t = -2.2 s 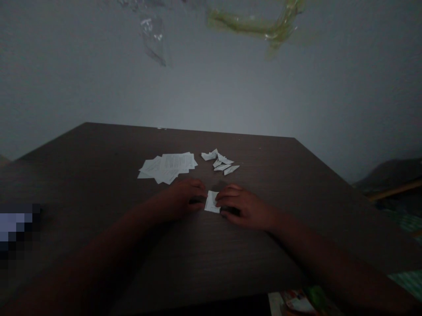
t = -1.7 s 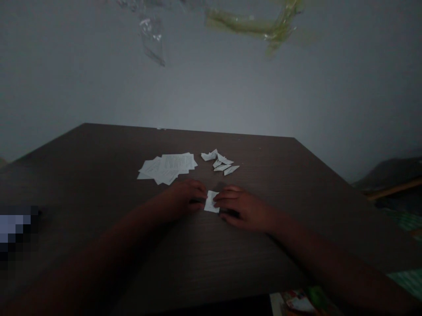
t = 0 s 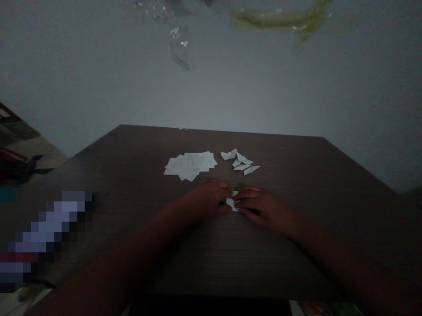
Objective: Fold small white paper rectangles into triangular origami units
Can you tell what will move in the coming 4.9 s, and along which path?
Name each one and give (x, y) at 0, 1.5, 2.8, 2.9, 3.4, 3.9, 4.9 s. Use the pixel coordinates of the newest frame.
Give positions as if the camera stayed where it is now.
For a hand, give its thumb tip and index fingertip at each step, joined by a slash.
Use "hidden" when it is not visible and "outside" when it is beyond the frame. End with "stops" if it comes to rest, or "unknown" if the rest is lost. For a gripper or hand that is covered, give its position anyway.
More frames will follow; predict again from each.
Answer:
right hand: (238, 211)/(231, 211) (238, 193)/(237, 196) (244, 201)/(246, 196) (245, 199)/(247, 194) (242, 207)/(245, 201) (245, 199)/(249, 195) (242, 212)/(247, 209)

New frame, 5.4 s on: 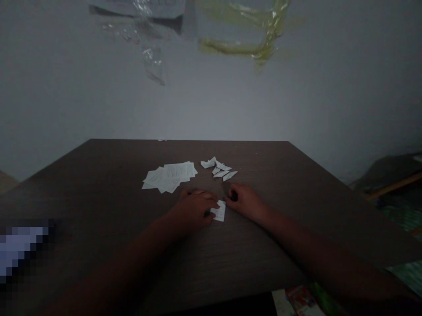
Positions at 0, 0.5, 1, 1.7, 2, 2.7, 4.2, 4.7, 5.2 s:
small white folded paper: (219, 211) (219, 211) (214, 206) (214, 207) (215, 205) (213, 201) (215, 215) (219, 206) (216, 207)
left hand: (209, 214)/(218, 210) (208, 216)/(216, 217) (207, 212)/(211, 211) (208, 212)/(210, 212) (206, 207)/(214, 200) (209, 203)/(205, 202) (200, 214)/(213, 219) (210, 213)/(215, 213) (210, 217)/(214, 219)
right hand: (226, 201)/(230, 199) (226, 211)/(219, 209) (222, 220)/(220, 220) (222, 214)/(219, 206) (222, 217)/(222, 209) (225, 204)/(222, 208) (229, 210)/(212, 209) (222, 219)/(217, 214) (222, 210)/(220, 213)

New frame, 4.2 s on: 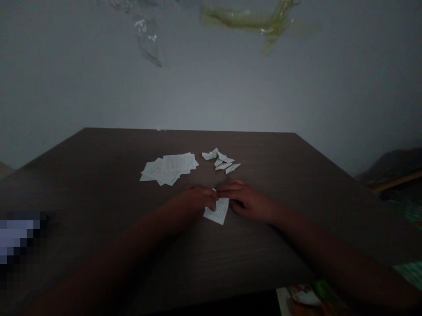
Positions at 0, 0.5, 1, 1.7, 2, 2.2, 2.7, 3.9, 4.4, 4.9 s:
small white folded paper: (216, 208) (220, 199) (217, 200) (212, 200) (213, 200) (213, 200) (212, 200) (212, 197) stops
left hand: (201, 207)/(214, 213) (211, 206)/(216, 206) (211, 210)/(215, 212) (207, 206)/(215, 202) (208, 206)/(215, 202) (208, 206)/(216, 201) (208, 207)/(217, 200) (213, 207)/(215, 197) stops
right hand: (230, 204)/(214, 202) (224, 213)/(218, 207) (223, 204)/(222, 207) (221, 206)/(217, 206) (221, 209)/(217, 204) (219, 212)/(216, 203) (215, 218)/(214, 200) (219, 221)/(217, 203) (218, 220)/(216, 202) (224, 209)/(219, 204)

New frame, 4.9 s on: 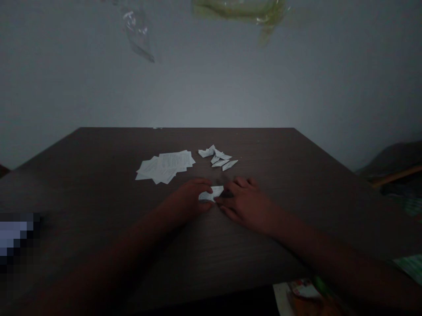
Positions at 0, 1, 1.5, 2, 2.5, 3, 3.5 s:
left hand: (210, 203)/(213, 195) (197, 200)/(212, 199) (206, 201)/(208, 207) (209, 199)/(209, 200) (205, 202)/(209, 199) (205, 202)/(209, 200) (202, 198)/(203, 196)
right hand: (221, 206)/(217, 202) (223, 206)/(211, 206) (224, 210)/(213, 211) (224, 210)/(211, 212) (223, 214)/(213, 215) (221, 214)/(209, 211) (221, 215)/(208, 211)

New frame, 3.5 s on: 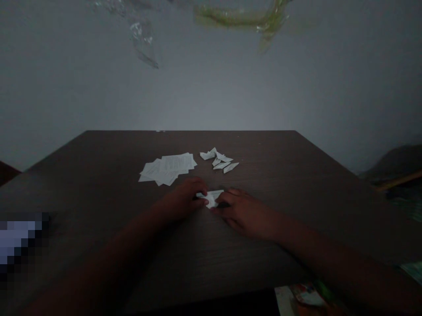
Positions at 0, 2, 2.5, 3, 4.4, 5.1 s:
small white folded paper: (211, 198) (214, 206) (213, 207) (216, 207) (210, 200) (213, 198)
left hand: (203, 200)/(204, 198) (203, 213)/(213, 207) (206, 214)/(216, 209) (209, 208)/(214, 208) (201, 201)/(212, 197) (208, 197)/(210, 197)
right hand: (221, 217)/(209, 213) (219, 216)/(213, 212) (217, 214)/(212, 213) (216, 206)/(216, 211) (217, 211)/(210, 207) (222, 206)/(217, 201)

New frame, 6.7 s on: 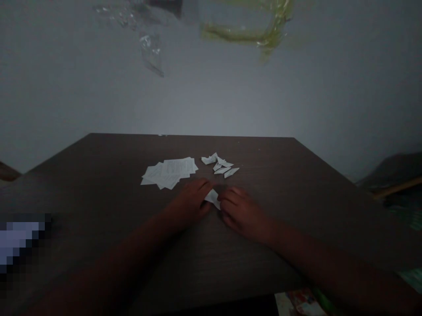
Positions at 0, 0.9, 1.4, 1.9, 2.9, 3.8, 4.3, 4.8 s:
left hand: (207, 201)/(219, 186) (207, 216)/(217, 208) (209, 205)/(211, 208) (207, 200)/(207, 203) (202, 204)/(208, 202) (205, 211)/(210, 208) (205, 205)/(212, 203) (210, 201)/(213, 203)
right hand: (223, 212)/(217, 214) (222, 214)/(217, 209) (222, 203)/(222, 207) (217, 215)/(207, 211) (211, 229)/(202, 212) (224, 202)/(213, 202) (224, 208)/(218, 209) (222, 213)/(215, 202)

